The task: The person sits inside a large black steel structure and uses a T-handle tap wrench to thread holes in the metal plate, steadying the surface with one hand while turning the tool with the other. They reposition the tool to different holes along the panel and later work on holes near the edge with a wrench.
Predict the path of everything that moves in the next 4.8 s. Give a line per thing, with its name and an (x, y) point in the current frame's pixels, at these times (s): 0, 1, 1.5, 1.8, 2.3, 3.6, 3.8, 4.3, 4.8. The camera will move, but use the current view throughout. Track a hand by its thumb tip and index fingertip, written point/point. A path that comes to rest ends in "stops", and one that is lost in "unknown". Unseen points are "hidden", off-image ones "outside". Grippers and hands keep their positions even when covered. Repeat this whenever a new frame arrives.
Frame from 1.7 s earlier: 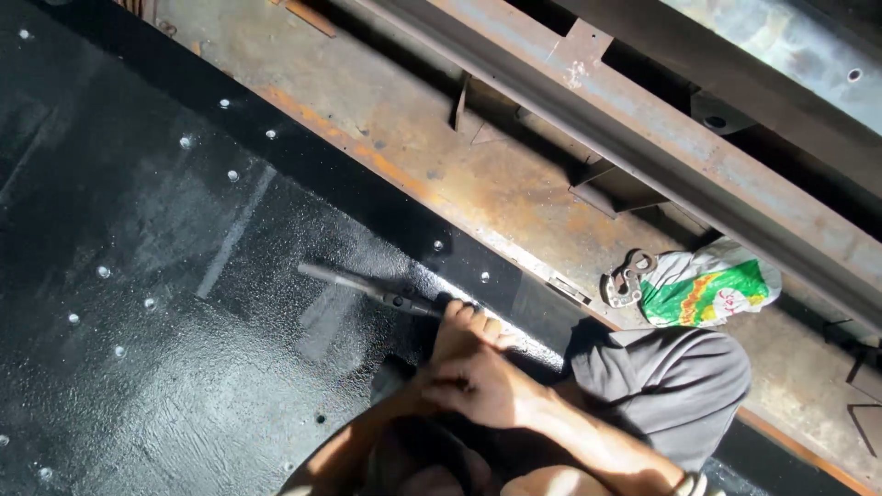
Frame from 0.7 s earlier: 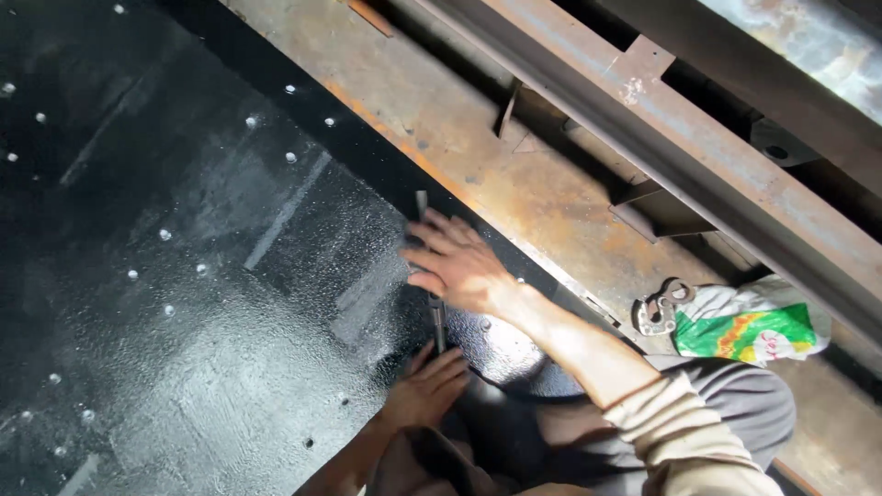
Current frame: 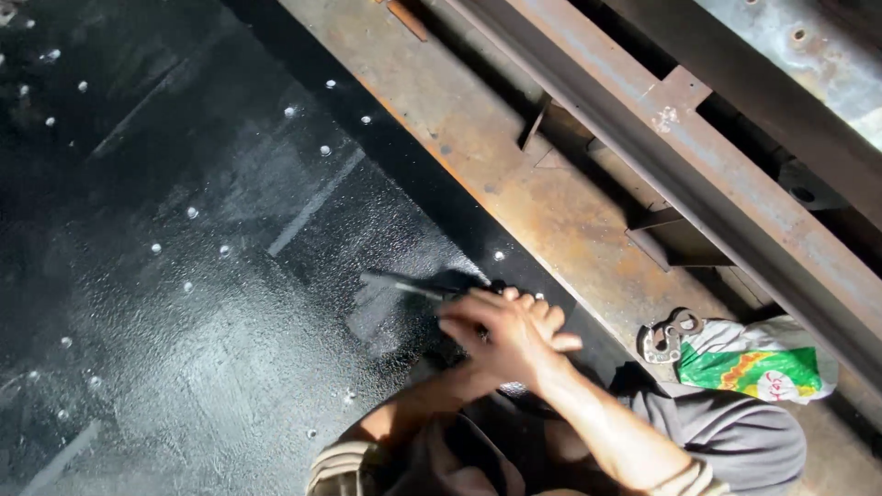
steel T-handle tap wrench: (455, 296) (481, 289) (469, 293) (476, 309) (458, 298) (443, 302) (445, 301) (449, 297) (443, 306)
left hand: (568, 341)/(549, 324) (477, 195)/(465, 186) (417, 356)/(413, 351) (476, 409)/(483, 405) (357, 324)/(362, 318) (397, 310)/(392, 300) (411, 309)/(402, 297) (421, 310)/(413, 286) (432, 317)/(419, 296)
right hand: (441, 337)/(439, 320) (486, 343)/(496, 340) (494, 227)/(514, 227) (368, 366)/(385, 368) (459, 247)/(475, 255) (470, 362)/(471, 355) (444, 323)/(456, 286) (475, 330)/(455, 316) (466, 302)/(433, 293)

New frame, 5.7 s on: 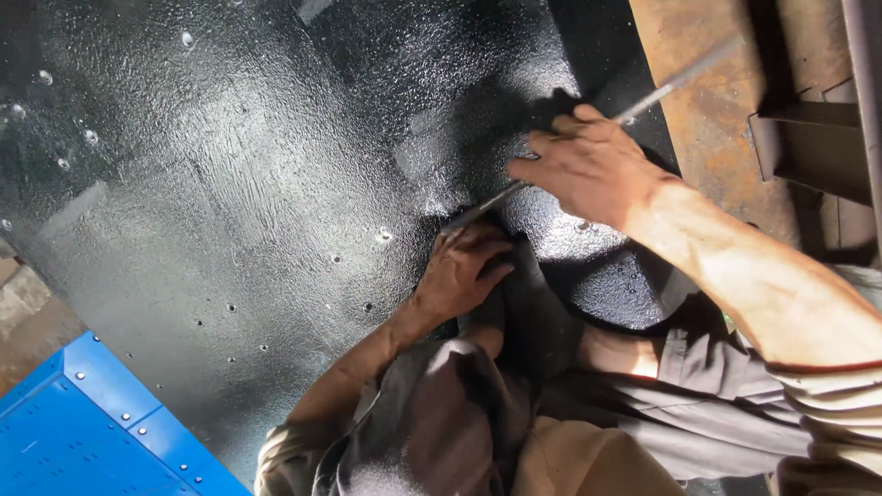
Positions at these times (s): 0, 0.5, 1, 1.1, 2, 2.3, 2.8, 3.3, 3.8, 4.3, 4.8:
steel T-handle tap wrench: (572, 149) (844, 239) (841, 310) (839, 315) (846, 309) (813, 323) (838, 311) outside outside outside outside
left hand: (507, 265)/(504, 238) (662, 298)/(681, 266) (671, 233)/(647, 188) (672, 235)/(651, 185) (709, 117)/(703, 101) (496, 210)/(477, 181) (428, 335)/(403, 304) (395, 313)/(371, 287) (403, 281)/(380, 252) (468, 242)/(450, 208) (711, 262)/(724, 234)
right hand: (567, 182)/(523, 168) (842, 234)/(879, 204) (836, 310)/(860, 292) (832, 311)/(856, 295) (832, 304)/(861, 279) (794, 302)/(819, 277) unknown

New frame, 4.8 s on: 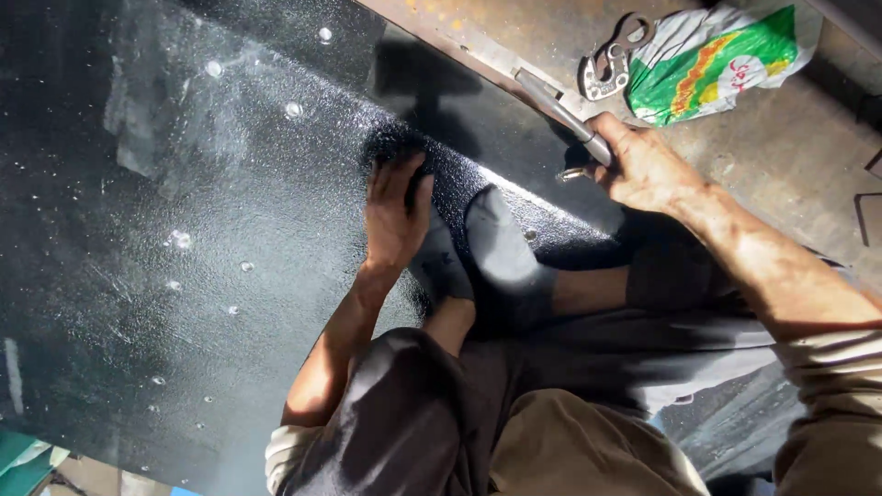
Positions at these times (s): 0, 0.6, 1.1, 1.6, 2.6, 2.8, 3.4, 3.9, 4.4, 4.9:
steel T-handle tap wrench: (615, 163) (632, 177) (632, 181) (691, 193) (653, 160) (650, 167) (659, 190) (566, 185) (654, 196) (567, 151)
left hand: (431, 177)/(421, 154) (614, 259)/(602, 253) (597, 234)/(589, 230) (571, 155)/(597, 175) (575, 97)/(576, 105) (644, 80)/(638, 75) (652, 301)/(639, 268) (570, 74)/(542, 73) (695, 281)/(679, 269) (558, 17)/(542, 53)
right hand: (598, 172)/(593, 136) (607, 180)/(629, 156) (651, 190)/(614, 168) (680, 180)/(685, 187) (662, 191)/(675, 143) (641, 208)/(672, 160) (828, 200)/(832, 188) (728, 321)/(761, 320) (747, 327)/(770, 322) (727, 312)/(751, 304)

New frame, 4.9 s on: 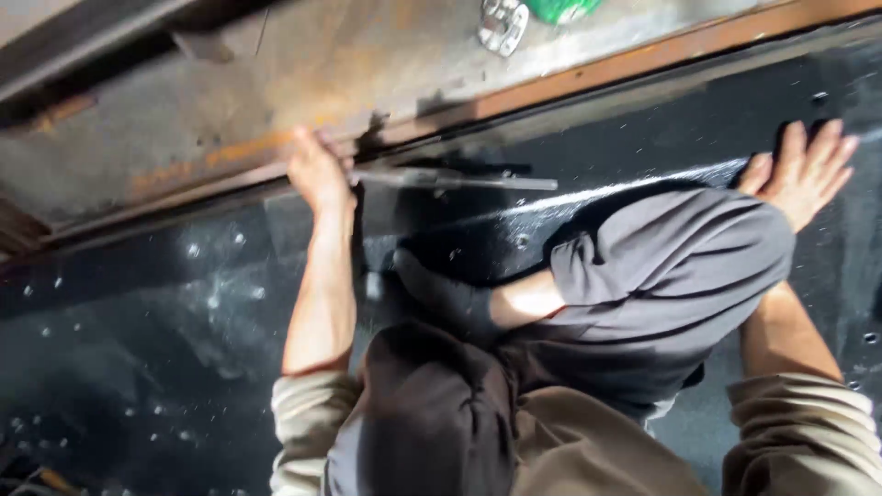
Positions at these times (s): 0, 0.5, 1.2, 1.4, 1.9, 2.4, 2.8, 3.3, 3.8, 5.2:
steel T-handle tap wrench: (420, 179) (435, 159) (405, 190) (431, 186) (398, 192) (431, 182) (417, 175) (409, 179) (430, 188) (417, 168)
left hand: (302, 131)/(332, 145) (491, 60)/(472, 56) (386, 97)/(393, 126) (540, 166)/(528, 173) (321, 187)/(336, 189) (555, 195)/(521, 190) (365, 253)/(369, 218) (341, 239)/(325, 241) (488, 123)/(482, 123) (433, 237)/(431, 209)
right hand: (752, 173)/(782, 141) (760, 175)/(799, 144) (732, 177)/(758, 148) (733, 175)/(757, 146) (726, 176)/(750, 147) (729, 176)/(754, 147) (733, 167)/(759, 137) (733, 165)/(757, 134) (724, 173)/(748, 143) (705, 86)/(716, 63)

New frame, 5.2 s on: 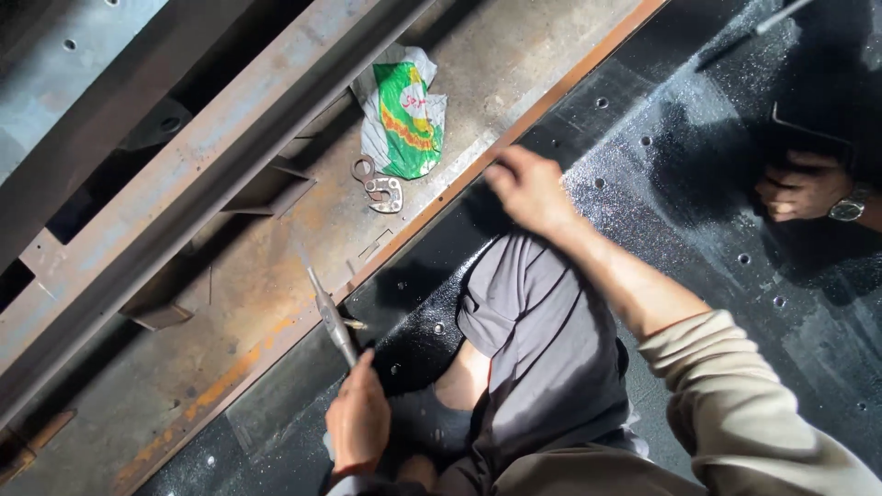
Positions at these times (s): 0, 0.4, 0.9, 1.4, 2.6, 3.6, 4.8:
steel T-handle tap wrench: (333, 322) (321, 350) (342, 318) (341, 317) (362, 304) (314, 343) (330, 320)
left hand: (370, 369)/(361, 346) (377, 270)/(367, 279) (273, 344)/(278, 340) (327, 406)/(330, 402) (365, 328)/(362, 317) (367, 331)/(350, 311) (366, 318)/(361, 312)
right hand: (492, 177)/(493, 158) (432, 251)/(423, 248) (425, 282)/(411, 275) (332, 330)/(329, 306) (315, 270)/(315, 243) (301, 372)/(300, 353) (350, 318)/(322, 311)

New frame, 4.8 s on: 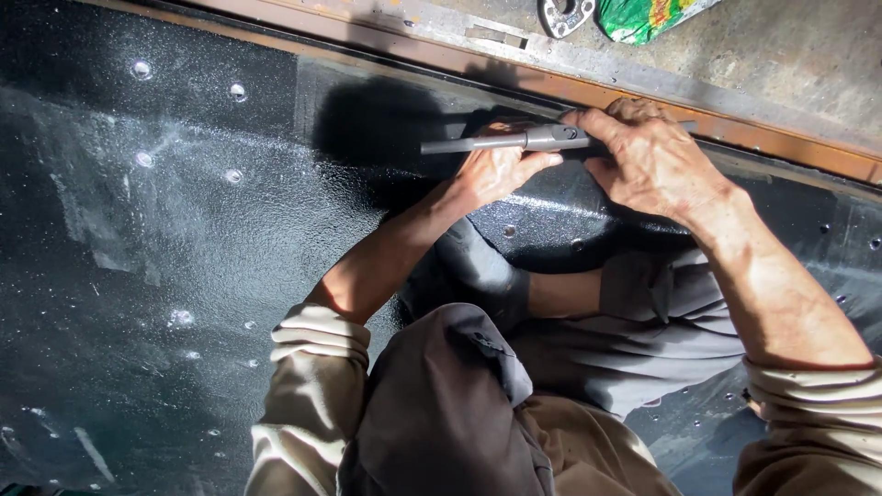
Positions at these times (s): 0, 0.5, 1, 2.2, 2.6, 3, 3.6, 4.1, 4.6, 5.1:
steel T-handle tap wrench: (568, 135) (599, 149) (655, 159) (643, 163) (639, 158) (643, 165) (644, 155) (639, 151) (656, 159) (662, 174)
left hand: (557, 163)/(543, 149) (580, 176)/(570, 153) (620, 173)/(633, 163) (613, 179)/(624, 170) (613, 181)/(612, 178) (615, 178)/(607, 179) (615, 177)/(617, 164) (627, 247)/(635, 246) (651, 248)/(652, 254) (601, 207)/(608, 210)
right hand: (594, 157)/(573, 118) (614, 166)/(589, 137) (633, 175)/(650, 151) (617, 175)/(638, 157) (649, 153)/(650, 123) (643, 171)/(630, 155) (621, 161)/(655, 148) (618, 155)/(642, 145) (684, 150)/(673, 110) (665, 181)/(640, 172)

